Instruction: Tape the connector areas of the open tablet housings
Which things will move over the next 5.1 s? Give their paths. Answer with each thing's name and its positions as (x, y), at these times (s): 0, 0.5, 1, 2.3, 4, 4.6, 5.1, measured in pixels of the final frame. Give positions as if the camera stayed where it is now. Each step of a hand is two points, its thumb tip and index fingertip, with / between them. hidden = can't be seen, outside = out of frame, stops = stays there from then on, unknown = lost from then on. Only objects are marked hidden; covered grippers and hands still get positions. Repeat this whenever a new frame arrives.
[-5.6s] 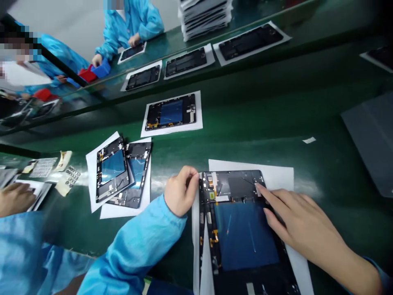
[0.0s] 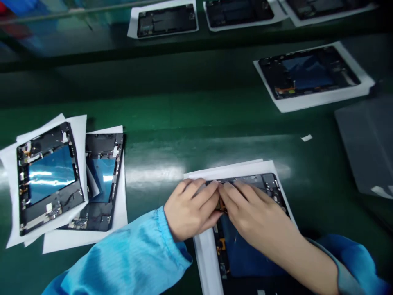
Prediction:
white tape strip: hidden outside (270, 280) (227, 212) (232, 202) (232, 202) hidden
white tape strip: hidden hidden hidden hidden outside (365, 230) (278, 235)
left hand: (223, 211)/(222, 193) (211, 200)/(219, 191) (223, 215)/(224, 206) (226, 221)/(230, 209) (221, 212)/(229, 203) (208, 207)/(223, 202) (283, 196)/(273, 197)
right hand: (236, 209)/(223, 194) outside outside/(279, 272) (257, 226)/(234, 217) outside unknown

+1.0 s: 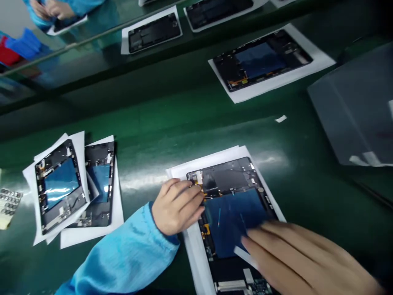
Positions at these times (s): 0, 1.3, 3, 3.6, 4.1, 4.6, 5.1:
white tape strip: (243, 255) (206, 199) (209, 190) (209, 190) hidden hidden hidden
white tape strip: hidden hidden outside (334, 200) (254, 215) (251, 212) (248, 212)
left hand: (201, 202)/(203, 194) (209, 209)/(212, 197) (203, 201)/(211, 192) (192, 197)/(205, 192) (255, 178)/(247, 180) (256, 186)/(242, 188) (247, 188)/(244, 186)
right hand: (278, 269)/(253, 248) (232, 209)/(213, 203) outside unknown

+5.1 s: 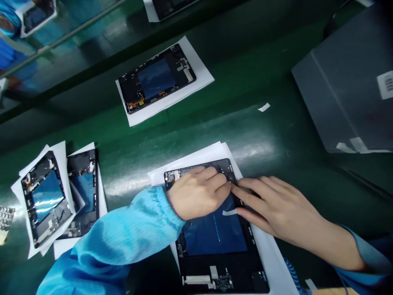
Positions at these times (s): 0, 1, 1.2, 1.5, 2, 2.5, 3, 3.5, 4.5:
white tape strip: (230, 212) (229, 210) (230, 210) (230, 211) (229, 208) (229, 209) (226, 208) (223, 207) (228, 181)
left hand: (228, 188)/(226, 185) (222, 197)/(225, 189) (221, 196)/(226, 187) (221, 196)/(225, 188) (222, 197)/(224, 189) (223, 196)/(226, 187) (223, 196)/(225, 188) (225, 197)/(228, 187) (207, 203)/(214, 191)
right hand: (239, 205)/(233, 189) (235, 199)/(232, 184) (236, 201)/(230, 183) (236, 202)/(229, 185) (238, 198)/(230, 180) (238, 199)/(230, 186) (240, 201)/(231, 188) (239, 198)/(233, 188) (234, 201)/(229, 184)

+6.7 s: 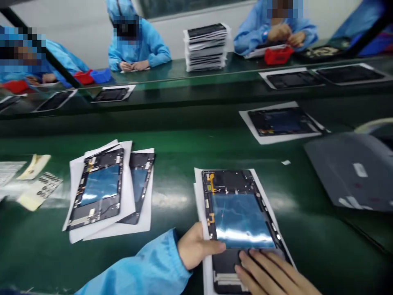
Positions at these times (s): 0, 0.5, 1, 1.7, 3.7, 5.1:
white tape strip: hidden outside (242, 201) (219, 183) stops
white tape strip: hidden hidden hidden hidden (254, 233) (232, 208)
right hand: (256, 293)/(234, 266) outside (245, 207)/(242, 203) (225, 187)/(223, 185) (279, 252)/(266, 236) (242, 209)/(233, 203)

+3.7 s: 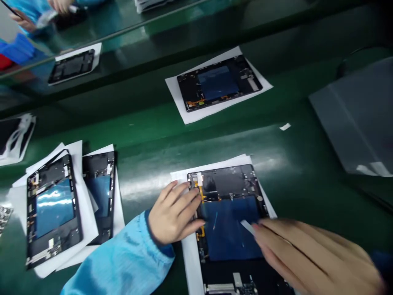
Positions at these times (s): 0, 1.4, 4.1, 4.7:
white tape strip: (247, 226) (216, 211) hidden hidden
left hand: (203, 218)/(200, 198) (206, 211)/(211, 197) (245, 201)/(231, 193) (276, 186)/(259, 191)
right hand: (277, 243)/(261, 232) (229, 211)/(217, 205) unknown

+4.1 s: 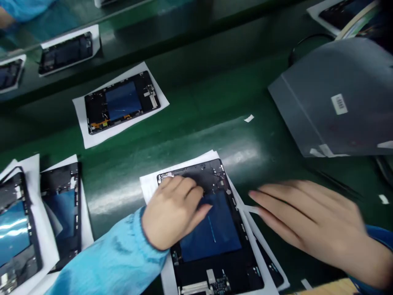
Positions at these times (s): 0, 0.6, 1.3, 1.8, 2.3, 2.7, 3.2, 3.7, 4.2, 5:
white tape strip: hidden (232, 216) (224, 216) (225, 212) (223, 210) (223, 209) (222, 211) (228, 177) (219, 182) (218, 186)
left hand: (209, 202)/(199, 194) (239, 181)/(227, 187) (211, 184)/(212, 185) (218, 185)/(218, 183) (218, 184)/(217, 185) (217, 184)/(216, 187) (215, 198)/(218, 183) (214, 197)/(219, 184) (215, 196)/(220, 182) (152, 185)/(154, 188)

